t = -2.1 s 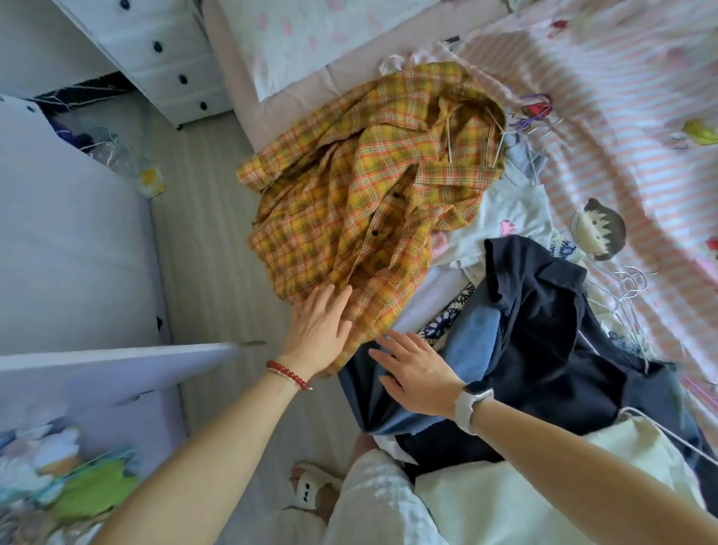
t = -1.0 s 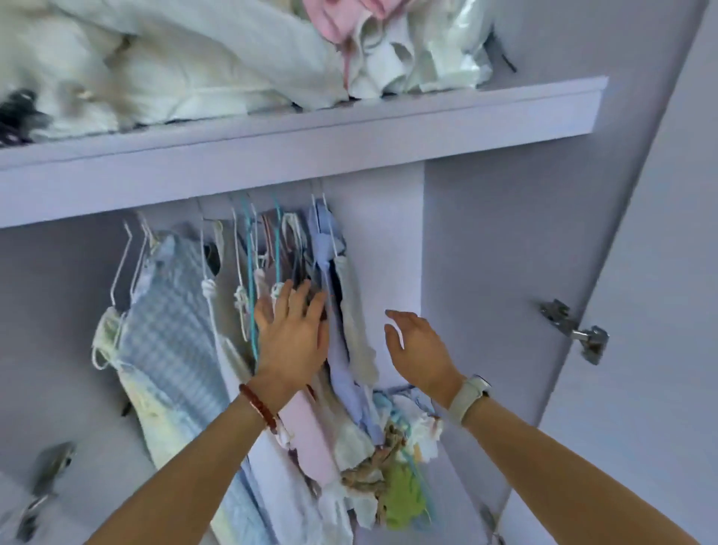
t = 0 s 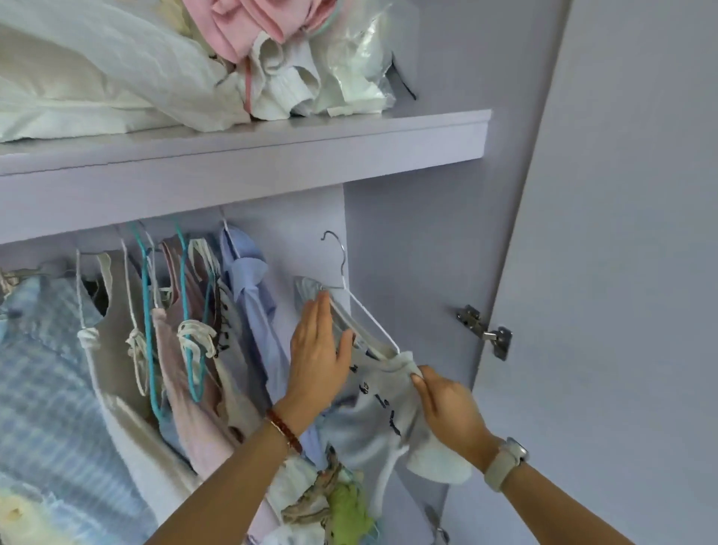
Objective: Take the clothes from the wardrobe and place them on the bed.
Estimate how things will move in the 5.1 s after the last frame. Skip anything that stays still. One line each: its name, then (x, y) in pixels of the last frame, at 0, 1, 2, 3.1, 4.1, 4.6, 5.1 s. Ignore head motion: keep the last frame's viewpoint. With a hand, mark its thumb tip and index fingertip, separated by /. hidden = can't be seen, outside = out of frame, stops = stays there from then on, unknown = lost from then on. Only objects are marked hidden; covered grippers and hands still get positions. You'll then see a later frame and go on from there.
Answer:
grey-blue dog-print T-shirt on hanger: (376, 416) outside hidden hidden hidden hidden hidden
lavender button-up shirt on hanger: (260, 326) (260, 326) (260, 326) (260, 326) (263, 369) (283, 342) (401, 488)

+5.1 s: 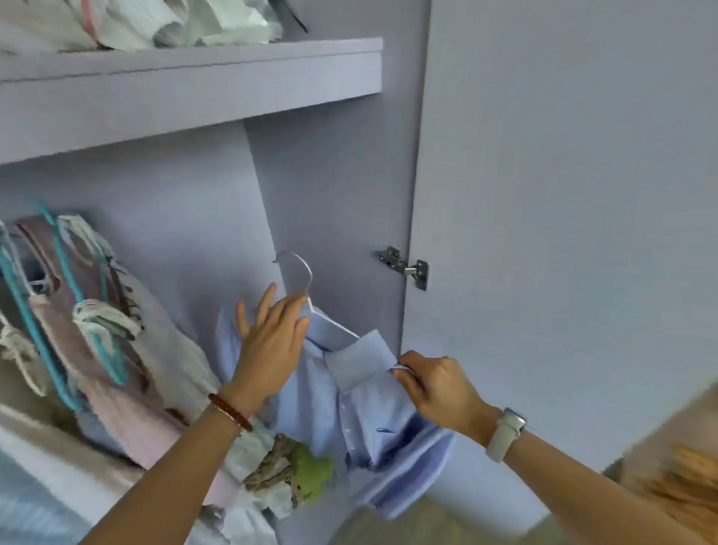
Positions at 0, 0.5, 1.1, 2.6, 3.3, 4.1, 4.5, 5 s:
lavender button-up shirt on hanger: (342, 416) outside outside outside outside stops
cream dress on teal hanger: (191, 376) (191, 376) (191, 376) (191, 376) (191, 376) (191, 376) (185, 385) (188, 341)
left hand: (305, 317)/(303, 306) (631, 481)/(620, 492) outside outside (599, 527)/(602, 498) (97, 367)/(85, 342) (78, 365)/(51, 326) (127, 338)/(106, 312)
right hand: (399, 371)/(400, 372) outside outside outside outside/(702, 542) (226, 339)/(216, 330) (77, 302)/(71, 308) (203, 253)/(194, 261)

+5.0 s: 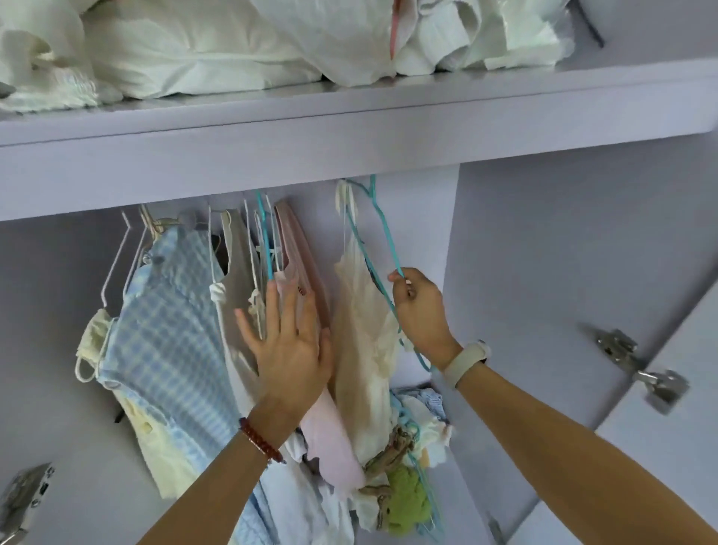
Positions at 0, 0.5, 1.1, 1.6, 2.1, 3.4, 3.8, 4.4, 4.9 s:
cream dress on teal hanger: (365, 360) (472, 541) hidden hidden hidden hidden hidden hidden hidden
left hand: (319, 334)/(310, 304) (537, 416)/(528, 373) unknown
right hand: (399, 275)/(388, 279) outside unknown

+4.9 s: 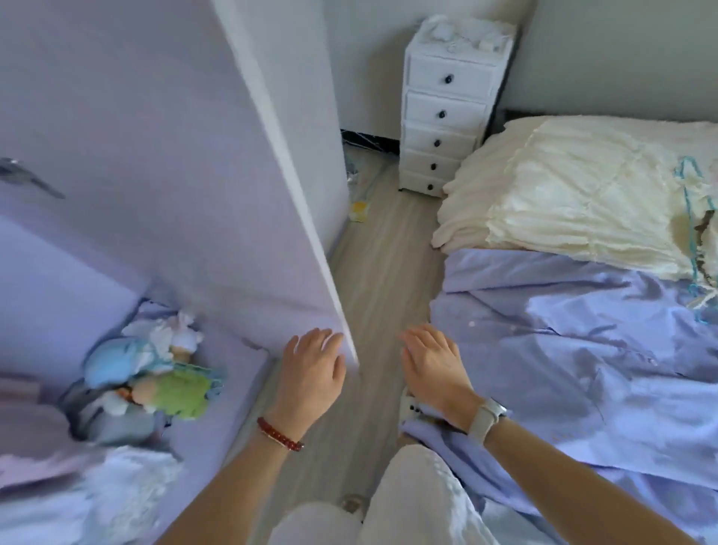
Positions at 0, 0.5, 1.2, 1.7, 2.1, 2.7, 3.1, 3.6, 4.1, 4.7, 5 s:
pink printed T-shirt on hanger: (39, 438) (39, 438) outside outside outside (123, 420) (359, 451) (503, 430) (615, 335) (617, 377) (591, 376)
left hand: (334, 364)/(337, 345) outside outside outside outside (24, 311)/(52, 312) (395, 372)/(397, 367) outside outside (659, 374)/(662, 349) (619, 380)/(628, 359)
right hand: (406, 347)/(400, 332) (30, 377)/(18, 362) outside outside outside (200, 365)/(196, 352) (512, 503)/(517, 478) outside outside outside outside

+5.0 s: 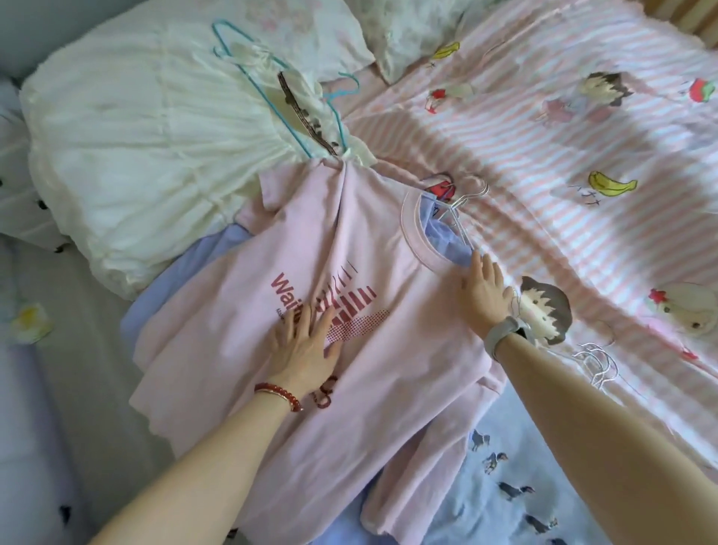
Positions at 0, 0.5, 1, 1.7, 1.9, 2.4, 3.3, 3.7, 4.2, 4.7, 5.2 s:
pink printed T-shirt on hanger: (331, 331) (312, 324) stops
left hand: (337, 338)/(330, 303) (189, 429)/(180, 377) outside unknown
right hand: (466, 276)/(477, 251) (306, 359)/(304, 313) outside unknown

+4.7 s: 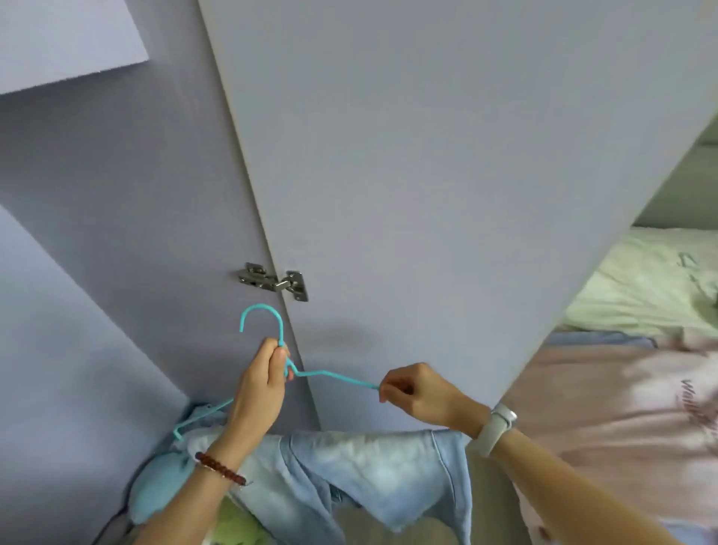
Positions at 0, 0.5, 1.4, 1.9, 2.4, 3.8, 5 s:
light blue jeans on teal hanger: (348, 478) outside hidden hidden outside hidden hidden
left hand: (281, 345)/(286, 362) (584, 459)/(590, 492) unknown
right hand: (384, 384)/(381, 398) outside unknown

